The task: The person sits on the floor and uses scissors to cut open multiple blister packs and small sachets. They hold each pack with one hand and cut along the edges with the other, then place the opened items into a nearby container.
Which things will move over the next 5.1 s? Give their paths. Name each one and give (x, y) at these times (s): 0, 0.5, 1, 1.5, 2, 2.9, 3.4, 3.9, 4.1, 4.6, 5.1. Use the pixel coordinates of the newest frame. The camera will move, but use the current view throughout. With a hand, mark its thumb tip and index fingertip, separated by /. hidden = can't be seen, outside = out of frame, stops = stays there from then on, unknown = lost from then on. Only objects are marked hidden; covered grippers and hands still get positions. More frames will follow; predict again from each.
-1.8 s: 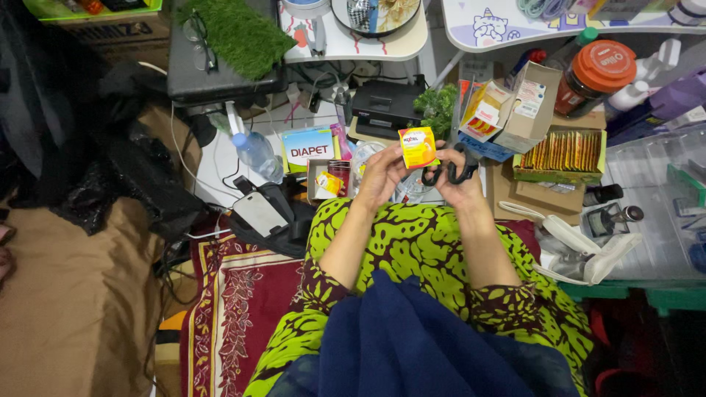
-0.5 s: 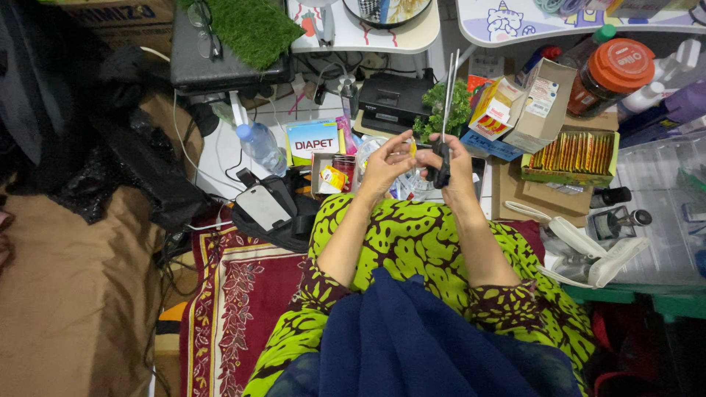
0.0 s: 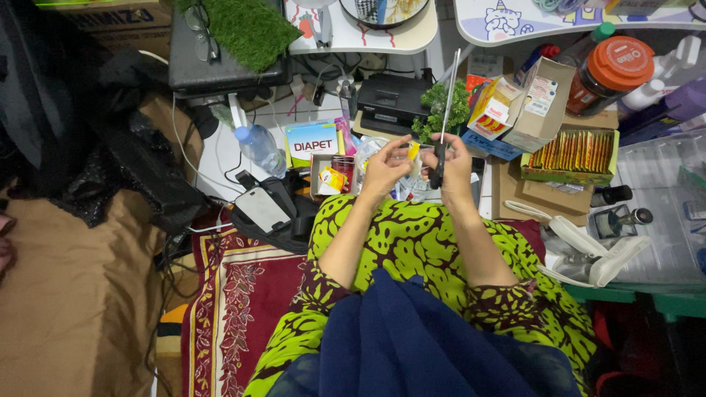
black-handled scissors: (443, 132) (446, 131) (431, 137) (440, 131) (425, 133) (427, 134) (427, 137) (434, 135) (426, 133) (435, 136) (426, 135)
yellow paper medicine sleeve: (414, 151) (418, 153) (414, 158) (415, 160) (406, 157) (384, 143) (389, 154) (408, 163) (417, 173) (421, 177) (418, 184)
left hand: (412, 166)/(407, 137) (414, 167)/(412, 142) (413, 161)/(412, 143) (405, 159)/(405, 144) (405, 160)/(407, 142) (375, 144)/(378, 137) (377, 148)/(383, 147) (404, 160)/(399, 148) (408, 155)/(407, 151) (399, 153)/(401, 154) (411, 157)/(408, 146)
right hand: (424, 155)/(435, 139) (427, 152)/(438, 136) (416, 157)/(427, 139) (424, 151)/(433, 135) (411, 155)/(426, 139) (412, 162)/(428, 143) (411, 163)/(430, 145) (418, 154)/(429, 135) stops

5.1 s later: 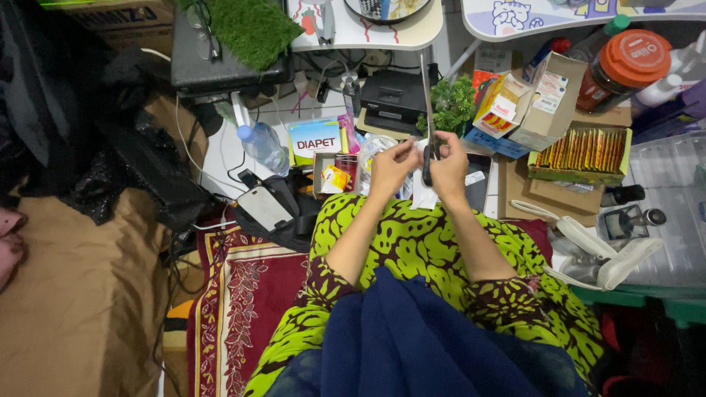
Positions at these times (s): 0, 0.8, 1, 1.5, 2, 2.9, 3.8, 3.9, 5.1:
black-handled scissors: (430, 130) (447, 130) (448, 131) (442, 132) (423, 148) (419, 173) (443, 158) (446, 157) (441, 182)
yellow paper medicine sleeve: (422, 180) (429, 166) (430, 166) (421, 173) (405, 190) hidden (371, 164) stops
silver foil pill strip: (410, 152) (386, 145) (387, 145) (379, 144) (391, 144) (411, 128) (416, 130) (416, 130) (433, 132)
left hand: (415, 152)/(412, 142) (395, 145)/(397, 149) (392, 146)/(394, 148) (374, 139)/(378, 136) (383, 140)/(388, 134) (406, 139)/(400, 131) (415, 141)/(410, 134) (416, 141)/(411, 133) (426, 148)/(428, 144)
right hand: (418, 153)/(434, 134) (429, 150)/(447, 132) (430, 150)/(448, 132) (425, 152)/(443, 136) (411, 169)/(416, 151) (415, 186)/(417, 173) (437, 171)/(436, 167) (442, 172)/(440, 169) (431, 201)/(432, 190)

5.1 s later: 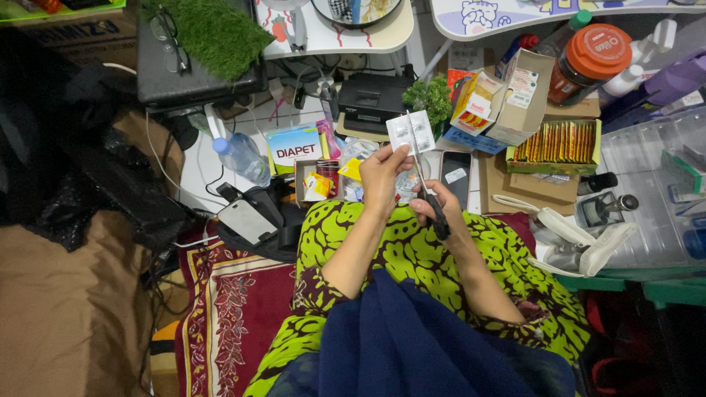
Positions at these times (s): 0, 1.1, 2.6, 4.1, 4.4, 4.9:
silver foil pill strip: (410, 133) (412, 135) (407, 138) (401, 140) (398, 141) (383, 146)
left hand: (405, 150)/(407, 145) (406, 151)/(409, 148) (401, 140)/(400, 129) (389, 137)/(405, 120) (384, 137)/(395, 114) (400, 155)/(399, 139)

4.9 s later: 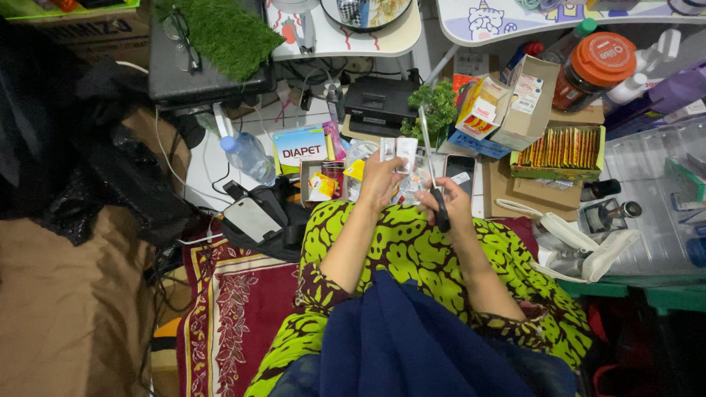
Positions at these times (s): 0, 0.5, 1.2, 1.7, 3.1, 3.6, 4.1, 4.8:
black-handled scissors: (432, 179) (453, 151) (439, 147) (435, 149) (395, 176) (389, 177) stops
silver foil pill strip: (387, 150) (394, 158) (374, 151) (373, 166) (346, 140) (346, 144) stops
small silver foil pill strip piece: (406, 153) (416, 170) (397, 162) (390, 175) (375, 139) (376, 145) (376, 147) (374, 151)
left hand: (404, 159)/(404, 143) (411, 171)/(413, 154) (391, 158)/(391, 145) (385, 177)/(385, 166) (369, 146)/(365, 135) (371, 150)/(366, 140) stops
right hand: (420, 194)/(426, 186) (433, 168)/(442, 157) (421, 165)/(430, 154) (419, 167)/(426, 156) (388, 192)/(391, 187) (381, 192)/(384, 189) (379, 191)/(383, 191) (378, 195)/(381, 195)

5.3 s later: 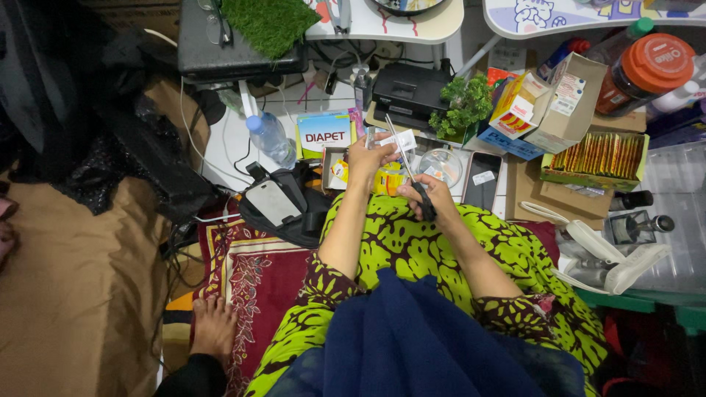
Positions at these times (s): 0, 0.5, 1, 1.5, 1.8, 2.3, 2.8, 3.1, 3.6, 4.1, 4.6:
black-handled scissors: (410, 174) (413, 174) (441, 168) (478, 181) (493, 189) (529, 194) (568, 210) (587, 219) (613, 221) (617, 224) (620, 224)
silver foil pill strip: (370, 138) (370, 141) (384, 137) (450, 146) (473, 142) (525, 150) (578, 167) (604, 176) (628, 184) (641, 186) (642, 187)
left hand: (394, 146)/(389, 136) (392, 148)/(387, 137) (397, 140)/(402, 140) (449, 151)/(444, 138) (467, 146)/(467, 133) (517, 154)/(518, 139) (567, 170)/(571, 155) (592, 177)/(598, 162) (617, 185)/(623, 170) (629, 189)/(636, 172) (633, 189)/(639, 173)
right hand: (401, 189)/(405, 187) (405, 186)/(407, 185) (429, 183)/(433, 181) (465, 195)/(469, 193) (481, 205)/(483, 201) (513, 210)/(513, 206) (551, 219)/(550, 216) (568, 226)/(567, 222) (589, 229)/(591, 227) (594, 230)/(595, 229) (595, 230)/(596, 230)

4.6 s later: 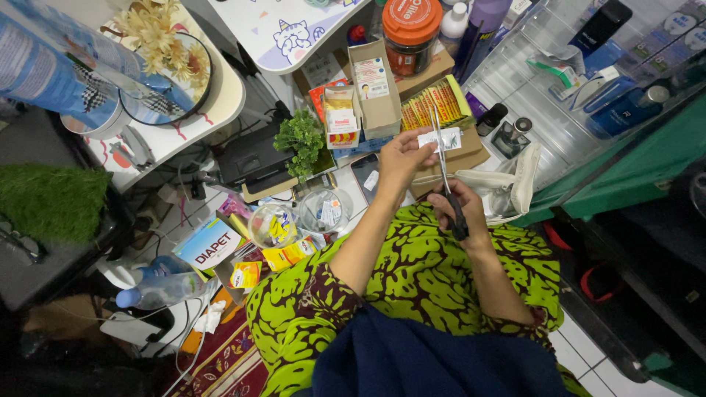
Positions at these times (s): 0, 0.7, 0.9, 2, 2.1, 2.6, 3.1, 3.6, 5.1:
silver foil pill strip: (439, 140) (438, 144) (438, 144) (438, 145) (438, 145) (437, 145) (431, 147) stops
left hand: (433, 146)/(430, 130) (403, 121)/(449, 123) (405, 121)/(450, 122) (405, 121)/(448, 121) (405, 121)/(447, 120) (401, 121)/(445, 119) (393, 120)/(442, 116) stops

